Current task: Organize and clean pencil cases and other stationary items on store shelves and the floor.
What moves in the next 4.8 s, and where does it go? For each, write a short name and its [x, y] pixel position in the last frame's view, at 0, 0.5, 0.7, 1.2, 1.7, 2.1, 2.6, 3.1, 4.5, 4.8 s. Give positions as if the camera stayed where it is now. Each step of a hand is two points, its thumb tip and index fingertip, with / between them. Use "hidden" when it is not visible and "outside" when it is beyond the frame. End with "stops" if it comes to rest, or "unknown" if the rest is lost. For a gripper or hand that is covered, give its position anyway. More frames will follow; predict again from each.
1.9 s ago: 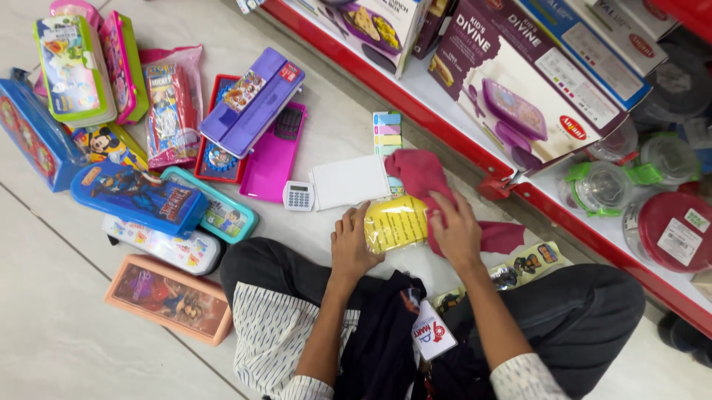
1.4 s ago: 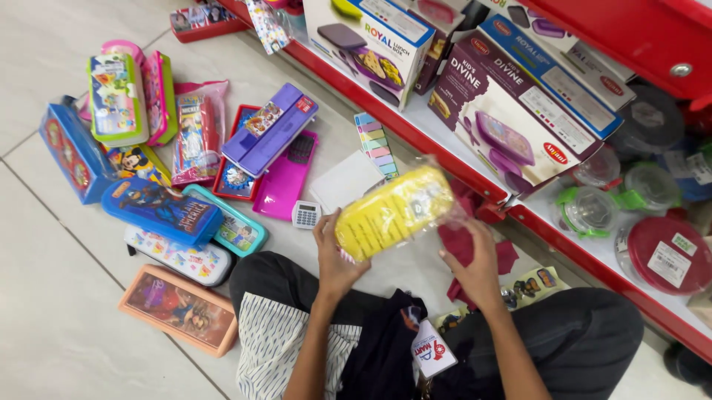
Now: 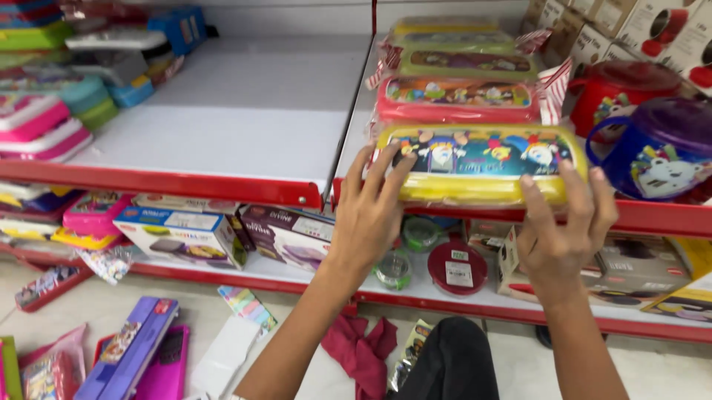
yellow pencil case in plastic wrap: [481, 162] [479, 169] [479, 158] [478, 142] [481, 134] [481, 134] hidden hidden hidden hidden
dark red cleaning cloth: [360, 350] [360, 350] [360, 350] [360, 350] [360, 350] [360, 350] [360, 350] [340, 325] [344, 323] [332, 327]
yellow sticker strip: [409, 356] [409, 356] [409, 356] [409, 356] [409, 356] [409, 356] [409, 356] [409, 356] [337, 377] [296, 374]
left hand: [395, 197]/[411, 155] [433, 201]/[431, 157] [432, 189]/[433, 148] [430, 168]/[444, 125] [444, 196]/[451, 148] [377, 285]/[373, 245] [285, 395]/[264, 370] [307, 393]/[289, 367] [309, 381]/[312, 377] [267, 382]/[276, 381]
right hand: [541, 198]/[528, 181] [540, 206]/[524, 187] [541, 197]/[522, 177] [534, 179]/[525, 153] [469, 204]/[480, 170] [384, 281]/[381, 256] [287, 394]/[268, 373] [342, 366]/[334, 327] [342, 319]/[353, 306] [318, 358]/[315, 332]

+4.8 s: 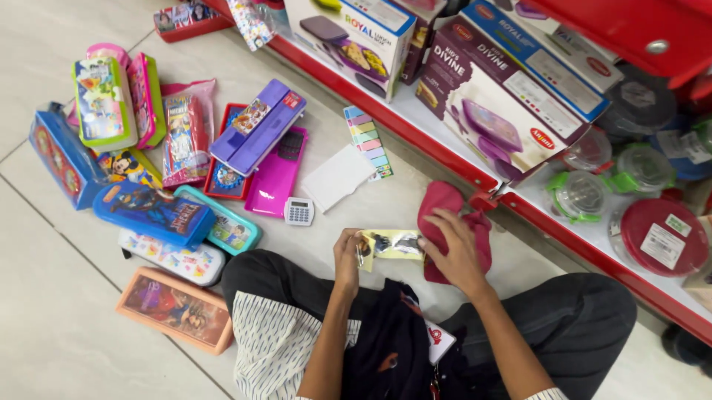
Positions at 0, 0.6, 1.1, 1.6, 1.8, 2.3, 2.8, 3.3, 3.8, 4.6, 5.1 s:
yellow sticker strip: [392, 244] [393, 244] [392, 241] [404, 241] [406, 242] [405, 243] [407, 246] [406, 241] [402, 238] [403, 234] [399, 240]
left hand: [359, 235]/[367, 238] [361, 234]/[365, 228] [377, 238]/[358, 224] [404, 257]/[400, 239] [403, 255]/[400, 240] [401, 258]/[402, 239] [404, 272]/[400, 229] [399, 251]/[399, 233] [402, 256]/[392, 225] [400, 266]/[399, 225] [401, 251]/[394, 228]
right hand: [424, 244]/[432, 219] [415, 245]/[413, 249] [405, 263]/[405, 235] [413, 257]/[410, 237] [414, 252]/[412, 242] [411, 253]/[409, 237] [419, 239]/[419, 240] [417, 253]/[412, 238] [414, 249]/[413, 244] [409, 248]/[426, 228] [404, 258]/[405, 253]

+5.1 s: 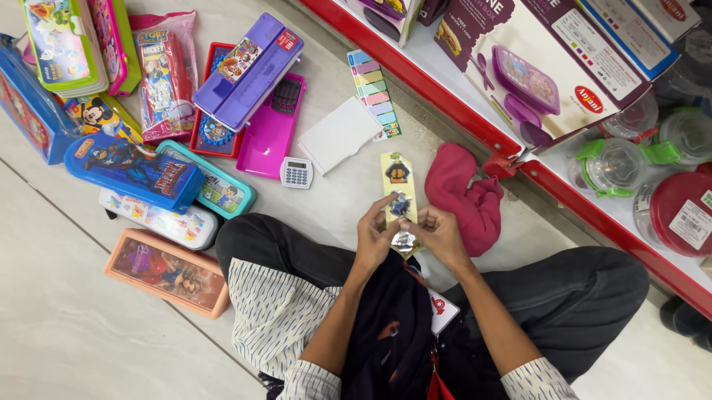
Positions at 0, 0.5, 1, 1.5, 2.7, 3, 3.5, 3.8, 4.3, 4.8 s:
yellow sticker strip: [400, 207] [411, 203] [405, 207] [409, 207] [408, 217] [408, 201] [409, 220] [408, 214] [408, 205] [407, 208]
left hand: [403, 220]/[397, 194] [402, 218]/[391, 196] [400, 216]/[388, 200] [403, 221]/[389, 196] [403, 222]/[398, 212] [399, 219]/[386, 194] [406, 226]/[395, 199] [406, 227]/[405, 200] [408, 227]/[395, 188] [404, 232]/[402, 196]
right hand: [405, 227]/[406, 221] [414, 216]/[413, 205] [410, 222]/[410, 229] [408, 229]/[403, 220] [405, 230]/[400, 224] [402, 234]/[403, 217] [421, 216]/[424, 212] [435, 206]/[434, 197] [410, 219]/[409, 207] [410, 227]/[408, 206]

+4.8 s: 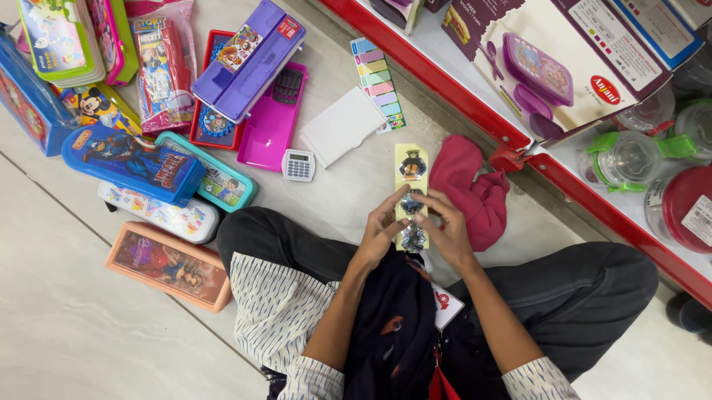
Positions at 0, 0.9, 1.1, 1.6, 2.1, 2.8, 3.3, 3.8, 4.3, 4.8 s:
yellow sticker strip: [412, 200] [422, 223] [435, 215] [440, 224] [479, 265] [371, 255] [417, 242] [650, 276] hidden hidden
left hand: [408, 224]/[407, 188] [426, 235]/[415, 191] [427, 236]/[414, 195] [431, 227]/[434, 199] [468, 257]/[476, 244] [367, 235]/[367, 226] [400, 231]/[404, 219] [636, 276]/[643, 206] unknown
right hand: [414, 220]/[413, 199] [423, 210]/[432, 188] [450, 192]/[458, 179] [441, 229]/[445, 199] [484, 256]/[492, 240] [371, 245]/[374, 215] [417, 221]/[419, 209] outside unknown

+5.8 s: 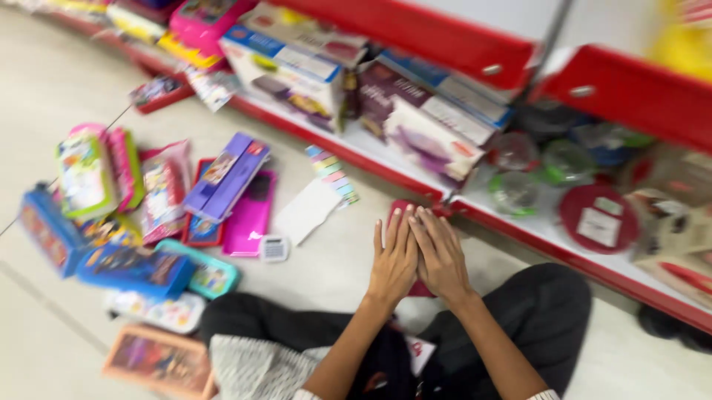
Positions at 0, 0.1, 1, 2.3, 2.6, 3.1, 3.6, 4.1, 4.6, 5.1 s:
dark red cleaning cloth: [409, 239] [410, 232] [277, 217] [267, 275] [274, 274] [280, 268] [246, 254] [286, 241] [272, 229] [265, 248]
peach pencil box: [161, 362] [161, 362] [161, 362] [161, 362] [175, 337] [182, 306] [179, 292] stops
left hand: [414, 251]/[413, 218] [401, 260]/[397, 229] [303, 251]/[279, 230] [250, 286]/[237, 280] [215, 307]/[179, 345] [221, 303]/[192, 304] [241, 266]/[214, 256] [258, 236]/[255, 233] [276, 239]/[271, 232] [255, 251]/[242, 241]
right hand: [418, 243]/[415, 218] [403, 254]/[401, 222] [297, 250]/[286, 229] [265, 297]/[253, 277] [267, 281]/[255, 246] [263, 269]/[244, 241] [235, 241]/[233, 227] [276, 254]/[278, 215] [273, 235]/[284, 204] [289, 245]/[262, 238]

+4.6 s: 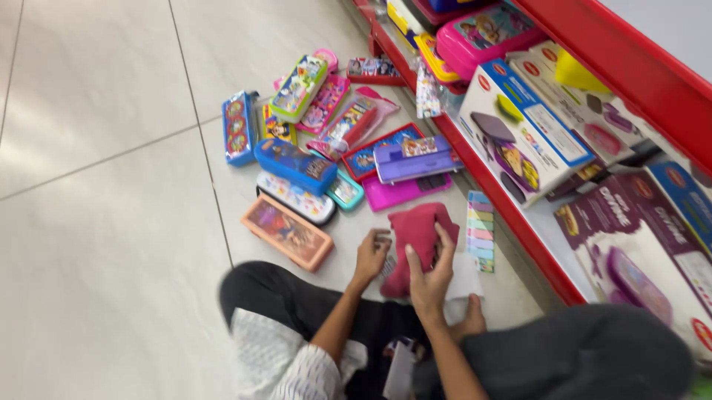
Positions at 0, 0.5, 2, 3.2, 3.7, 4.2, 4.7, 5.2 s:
dark red cleaning cloth: [418, 244] [379, 246] [398, 260] [398, 260] [409, 227] [395, 230] [394, 239] [397, 244]
peach pencil box: [287, 232] [287, 232] [416, 219] [370, 243] [375, 259] [386, 282] [384, 285] [371, 274]
left hand: [388, 242]/[387, 232] [369, 242]/[363, 226] [388, 236]/[364, 218] [351, 247]/[352, 235] [319, 273]/[354, 242] [356, 272]/[380, 259] [350, 266]/[381, 253] [334, 264]/[358, 250]
right hand: [409, 247]/[437, 226] [400, 256]/[382, 235] [470, 228]/[468, 212] [439, 256]/[442, 229] [465, 235]/[457, 235] [377, 277]/[381, 261] [392, 297]/[390, 282] [399, 302]/[394, 286]

